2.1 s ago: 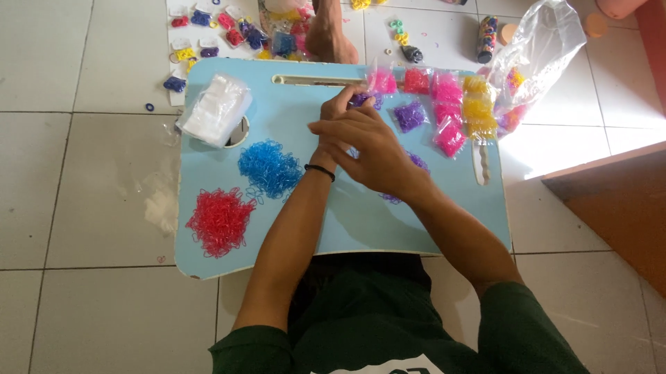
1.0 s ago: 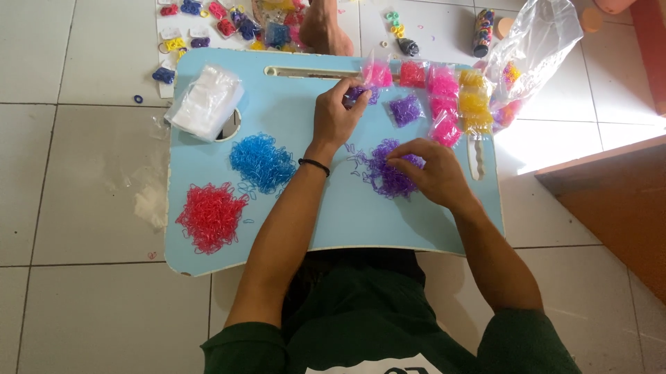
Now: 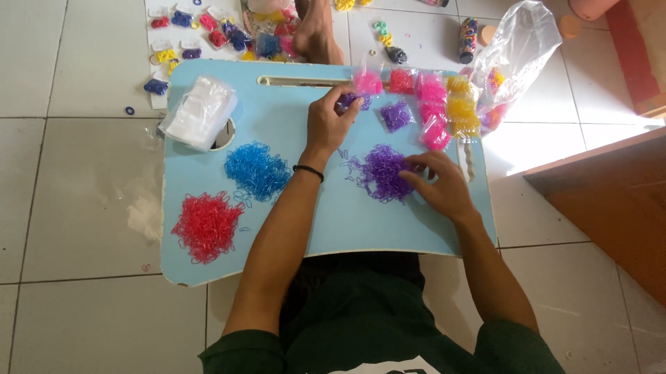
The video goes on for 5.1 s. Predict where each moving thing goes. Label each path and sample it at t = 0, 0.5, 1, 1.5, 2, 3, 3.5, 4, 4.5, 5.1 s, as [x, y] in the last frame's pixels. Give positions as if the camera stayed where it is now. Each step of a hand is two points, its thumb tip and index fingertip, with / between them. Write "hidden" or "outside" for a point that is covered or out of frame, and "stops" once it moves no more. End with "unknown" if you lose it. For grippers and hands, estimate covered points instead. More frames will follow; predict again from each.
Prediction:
small clear bag of purple rubber bands: [353, 101] [353, 100] [360, 111] [359, 118] [359, 114] [353, 114] [347, 124] [354, 118] stops
left hand: [361, 100]/[354, 92] [360, 101]/[355, 96] [366, 118]/[366, 108] [365, 124]/[364, 114] [362, 118]/[363, 109] [361, 119]/[358, 112] [356, 121]/[355, 115] [360, 120]/[359, 111] stops
right hand: [400, 172]/[403, 161] [411, 165]/[410, 162] [401, 82]/[397, 78] [373, 109]/[380, 116] [388, 99]/[382, 95] [395, 94]/[390, 86] [401, 87]/[397, 74] [415, 72]/[413, 66] [419, 65]/[416, 61] [423, 62]/[420, 57]

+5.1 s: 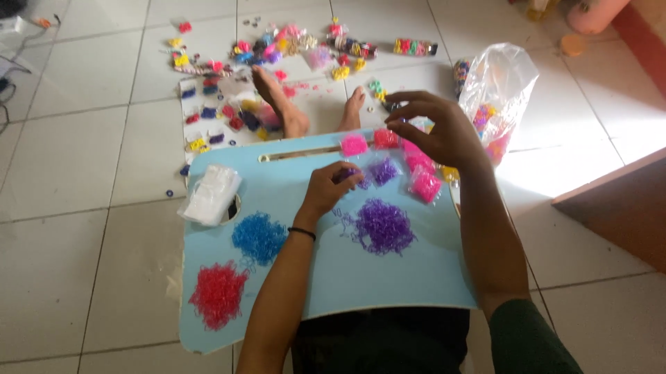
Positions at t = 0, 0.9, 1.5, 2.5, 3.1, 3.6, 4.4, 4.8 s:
right hand: [390, 124]/[388, 120] [389, 128]/[385, 123] [398, 118]/[394, 114] [397, 115]/[392, 114] [400, 115]/[397, 116] [401, 112]/[398, 114] [410, 105]/[405, 111] [442, 93]/[435, 94]

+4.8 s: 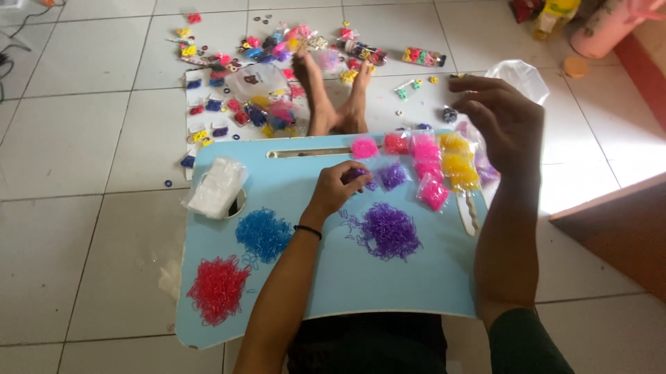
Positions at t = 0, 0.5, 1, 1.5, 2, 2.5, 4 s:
right hand: [464, 104]/[456, 104] [456, 110]/[453, 111] [415, 194]/[411, 184] [398, 217]/[394, 214] [404, 151]/[400, 145] [382, 149]/[381, 145] [363, 181]/[368, 176]

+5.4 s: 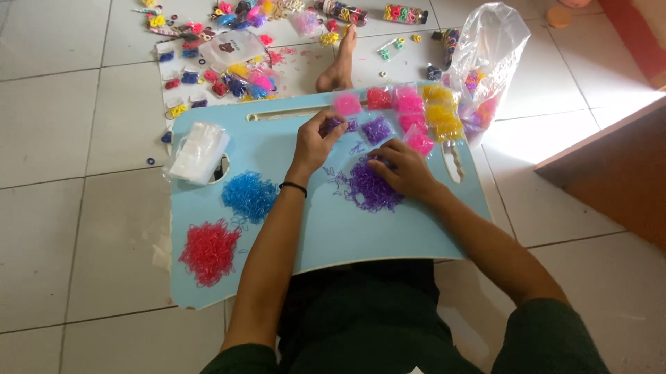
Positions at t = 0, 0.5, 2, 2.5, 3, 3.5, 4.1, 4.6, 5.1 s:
small clear bag of purple rubber bands: [340, 125] [332, 140] [344, 158] [329, 141] [322, 140] [326, 142] [343, 158] stops
left hand: [344, 125]/[341, 121] [339, 139]/[334, 136] [353, 163]/[353, 155] [335, 146]/[333, 138] [324, 140]/[321, 132] [331, 144]/[328, 136] [350, 162]/[350, 153] [352, 168]/[354, 156] [354, 170]/[355, 158]
right hand: [370, 165]/[369, 157] [382, 158]/[378, 151] [373, 141]/[373, 139] [376, 144]/[371, 139] [344, 158]/[336, 148] [358, 184]/[351, 180] [359, 138]/[361, 136] [353, 154]/[359, 162] [359, 161]/[369, 164]

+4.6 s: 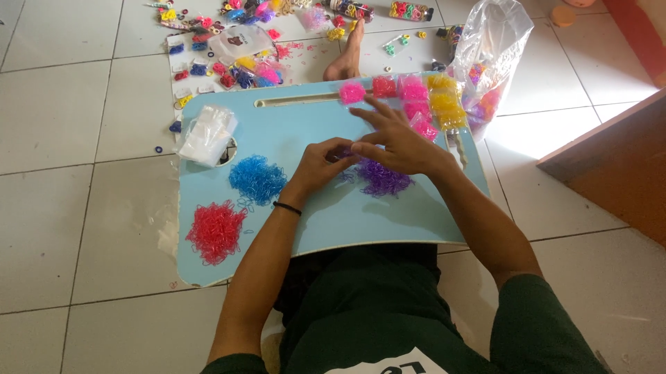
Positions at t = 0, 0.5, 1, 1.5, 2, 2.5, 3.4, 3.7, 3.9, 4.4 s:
small clear bag of purple rubber bands: [347, 153] [346, 154] [343, 158] [348, 155] [335, 141] [345, 151] [341, 153] [344, 153] [346, 154] [338, 147]
left hand: [354, 161]/[356, 149] [356, 163]/[357, 152] [358, 166]/[359, 153] [357, 162]/[358, 152] [342, 143]/[340, 135] [350, 155]/[350, 147] [354, 158]/[354, 151] [355, 159]/[355, 150] [355, 160]/[355, 151] [346, 148]/[342, 139]
right hand: [354, 143]/[360, 153] [360, 151]/[370, 157] [352, 159]/[357, 162] [378, 135]/[376, 132] [385, 165]/[382, 161] [375, 126]/[376, 123] [371, 142]/[377, 144] [372, 142]/[378, 145] [377, 138]/[379, 136] [387, 135]/[385, 126]

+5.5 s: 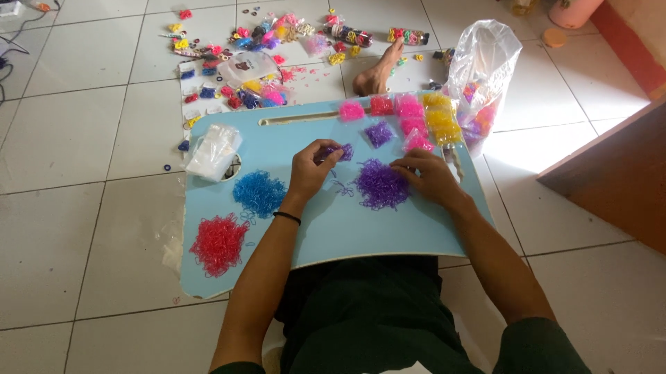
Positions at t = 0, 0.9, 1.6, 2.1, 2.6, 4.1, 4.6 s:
left hand: [339, 153]/[337, 147] [346, 162]/[346, 152] [347, 165]/[348, 154] [348, 167]/[350, 155] [335, 148]/[334, 141] [337, 150]/[335, 144] [346, 160]/[346, 150]
right hand: [396, 170]/[394, 167] [357, 125]/[355, 124] [352, 146]/[357, 147] [346, 148]/[350, 150] [373, 169]/[368, 160] [370, 177]/[366, 174] [357, 131]/[357, 130]

